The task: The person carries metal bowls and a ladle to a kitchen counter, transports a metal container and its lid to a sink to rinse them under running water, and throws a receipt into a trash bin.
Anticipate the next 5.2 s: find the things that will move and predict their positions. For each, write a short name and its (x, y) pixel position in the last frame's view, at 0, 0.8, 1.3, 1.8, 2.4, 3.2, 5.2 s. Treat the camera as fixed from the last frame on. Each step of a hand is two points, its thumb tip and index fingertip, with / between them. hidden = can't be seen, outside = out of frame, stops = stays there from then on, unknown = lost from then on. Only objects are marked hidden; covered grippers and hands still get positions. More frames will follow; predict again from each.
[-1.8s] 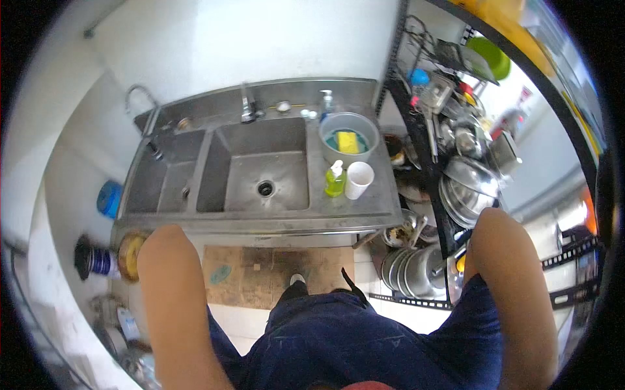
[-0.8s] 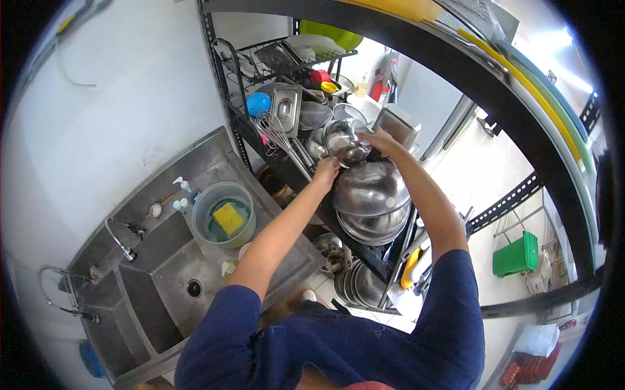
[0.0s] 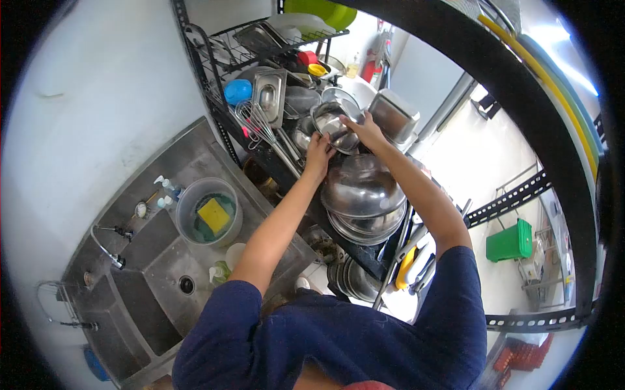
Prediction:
stainless steel mixing bowl: (337, 127) (293, 194) (294, 189) (260, 216) (223, 220) (200, 239) (218, 231)
stainless steel mixing bowl: (304, 134) (304, 134) (304, 134) (304, 134) (317, 143) (317, 141) (336, 125)
left hand: (326, 133)/(327, 131) (284, 202)/(305, 195) (301, 204)/(326, 212) (255, 212)/(272, 202) (207, 236)/(220, 225) (189, 246)/(201, 233) (211, 234)/(225, 221)
right hand: (341, 119)/(370, 112) (423, 221)/(422, 213) (396, 235)/(396, 229) (379, 163)/(389, 149) (294, 142)/(324, 115) (302, 149)/(319, 112) (330, 141)/(321, 95)

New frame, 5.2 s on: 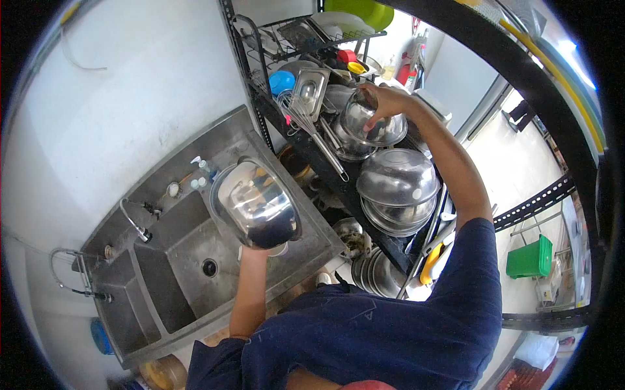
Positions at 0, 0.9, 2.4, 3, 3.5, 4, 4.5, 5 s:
stainless steel mixing bowl: (257, 205) (201, 252) (157, 313) (185, 328) outside outside (540, 325) (525, 254)
stainless steel mixing bowl: (374, 118) (217, 200) (151, 251) (211, 263) (416, 382) outside (554, 339) (570, 276)
black ladle: hidden hidden hidden (300, 263) outside outside (547, 342) (565, 282)
left hand: (250, 206)/(266, 195) (186, 242)/(187, 231) (152, 290)/(149, 286) (174, 297)/(175, 307) (377, 378)/outside outside (555, 310)/(549, 314) (528, 257)/(528, 246)
right hand: (369, 130)/(362, 88) (257, 200)/(233, 156) (342, 57)/(348, 58) (311, 317)/(312, 308) outside outside (546, 351)/(548, 354) (568, 285)/(570, 286)

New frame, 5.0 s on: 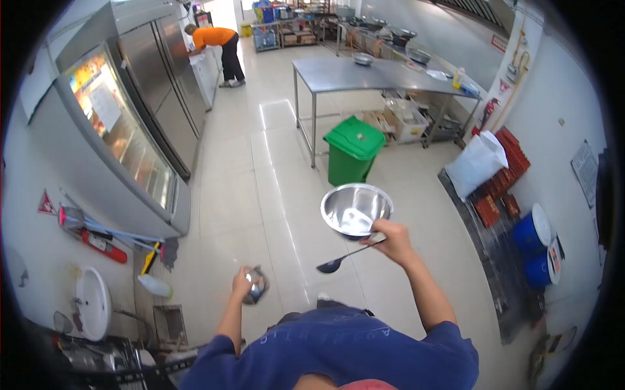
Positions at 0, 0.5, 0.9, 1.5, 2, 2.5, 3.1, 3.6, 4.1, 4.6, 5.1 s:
stainless steel mixing bowl: (254, 285) (225, 158) (243, 63) (226, 55) (245, 38) (237, 61) (241, 49) (245, 37) (239, 42) (238, 31) (235, 30)
stainless steel mixing bowl: (356, 210) (259, 99) (275, 66) (251, 41) (263, 36) (260, 38) (259, 28) (259, 26) (248, 23) (251, 22) (235, 22)
black ladle: (345, 257) (258, 121) (271, 80) (250, 49) (258, 42) (257, 39) (256, 30) (256, 27) (247, 23) (248, 24) (235, 22)
left hand: (262, 280)/(248, 267) (230, 167)/(214, 154) (247, 73)/(245, 64) (232, 59)/(230, 54) (247, 42)/(246, 37) (239, 62)/(235, 60) (242, 50)/(238, 48) (246, 38)/(243, 36) (238, 42)/(236, 42) (239, 32)/(236, 31) (231, 37)/(228, 36)
right hand: (365, 241)/(375, 232) (273, 111)/(274, 104) (283, 73)/(283, 69) (257, 45)/(257, 42) (264, 39)/(265, 37) (261, 38)/(263, 38) (259, 29)/(262, 29) (260, 27)/(261, 26) (249, 23)/(250, 22) (251, 23)/(252, 22) (237, 22)/(237, 22)

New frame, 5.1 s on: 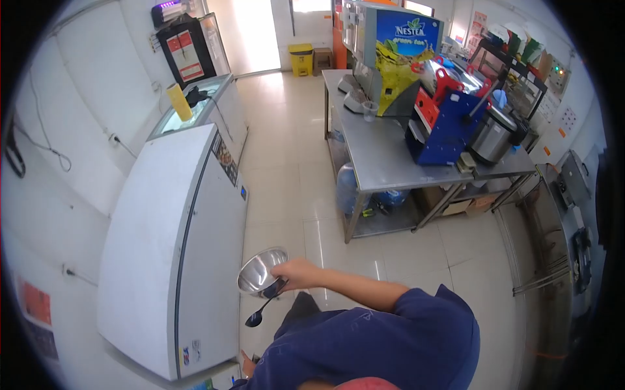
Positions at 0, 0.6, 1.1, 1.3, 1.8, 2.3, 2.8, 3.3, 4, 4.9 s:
stainless steel mixing bowl: (269, 273) (249, 174) (244, 147) (247, 130) (268, 88) (279, 76) (312, 59) (369, 48) (408, 54) (455, 67)
stainless steel mixing bowl: (263, 272) (297, 141) (266, 81) (264, 72) (295, 56) (306, 41) (334, 39) (375, 45) (412, 56) (449, 68)
black ladle: (263, 308) (279, 147) (259, 85) (256, 74) (285, 56) (298, 40) (325, 36) (364, 40) (403, 49) (442, 60)
left hand: (259, 357)/(239, 343) (248, 176)/(239, 161) (244, 139)/(240, 128) (244, 123)/(242, 113) (267, 84)/(266, 77) (278, 71)/(279, 66) (310, 55)/(315, 52) (364, 45)/(368, 40) (404, 49)/(409, 46) (450, 59)/(455, 58)
right hand: (281, 293)/(280, 277) (295, 144)/(301, 138) (270, 82)/(272, 79) (266, 72)/(268, 70) (293, 55)/(296, 54) (305, 41)/(308, 40) (330, 37)/(333, 37) (367, 40)/(369, 40) (407, 50)/(408, 50) (443, 60)/(444, 61)

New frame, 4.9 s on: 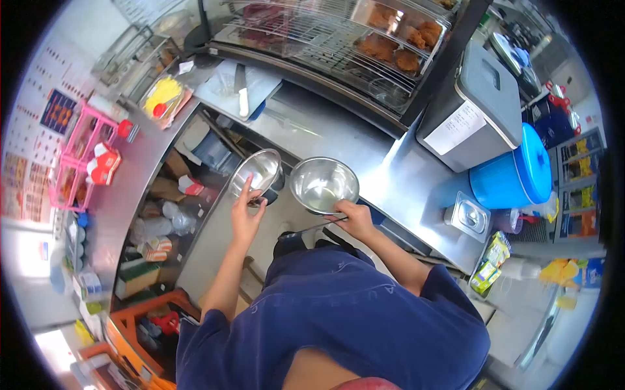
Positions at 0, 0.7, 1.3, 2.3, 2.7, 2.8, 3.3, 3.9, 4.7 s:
stainless steel mixing bowl: (258, 177) (373, 170) (394, 167) (394, 170) (394, 170) (394, 170) hidden hidden hidden
stainless steel mixing bowl: (324, 185) (414, 212) (440, 199) (440, 199) (440, 199) (440, 199) (440, 199) hidden hidden
black ladle: (307, 230) (377, 224) (430, 213) (452, 220) (452, 220) (452, 220) hidden hidden hidden
rectangular metal container with lid: (469, 216) (469, 216) (469, 216) (482, 246) (426, 319) (409, 325) (438, 361) (475, 385) (556, 300)
left hand: (266, 202)/(252, 176) (362, 193)/(382, 182) (389, 194)/(402, 179) (420, 233)/(417, 236) (427, 227)/(427, 223) (428, 246)/(429, 242) (425, 322)/(424, 319) (452, 341)/(451, 330) (528, 301)/(522, 307)
right hand: (330, 218)/(340, 211) (398, 234)/(407, 235) (437, 231)/(452, 227) (485, 259)/(482, 261) (424, 330)/(424, 328) (405, 337)/(406, 335) (436, 372)/(437, 370) outside (559, 306)/(559, 306)

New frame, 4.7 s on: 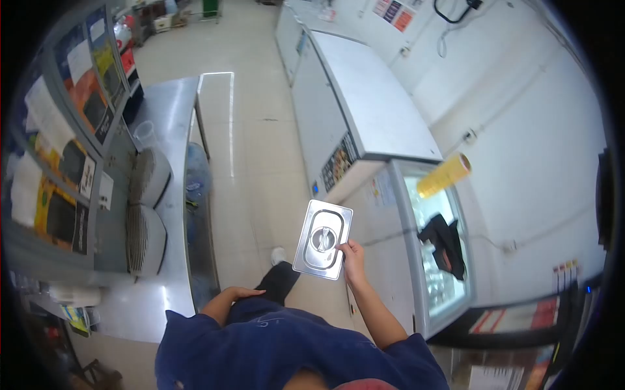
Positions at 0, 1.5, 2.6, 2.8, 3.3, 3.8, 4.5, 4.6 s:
rectangular metal container with lid: (323, 240) (259, 19) outside outside outside outside outside outside
left hand: (262, 284)/(270, 293) (222, 68)/(218, 73) (224, 20)/(223, 22) (239, 3)/(238, 5) (234, 12)/(233, 14) (234, 3)/(234, 5) outside outside
right hand: (339, 249)/(338, 249) (265, 17)/(265, 18) outside outside outside outside outside outside

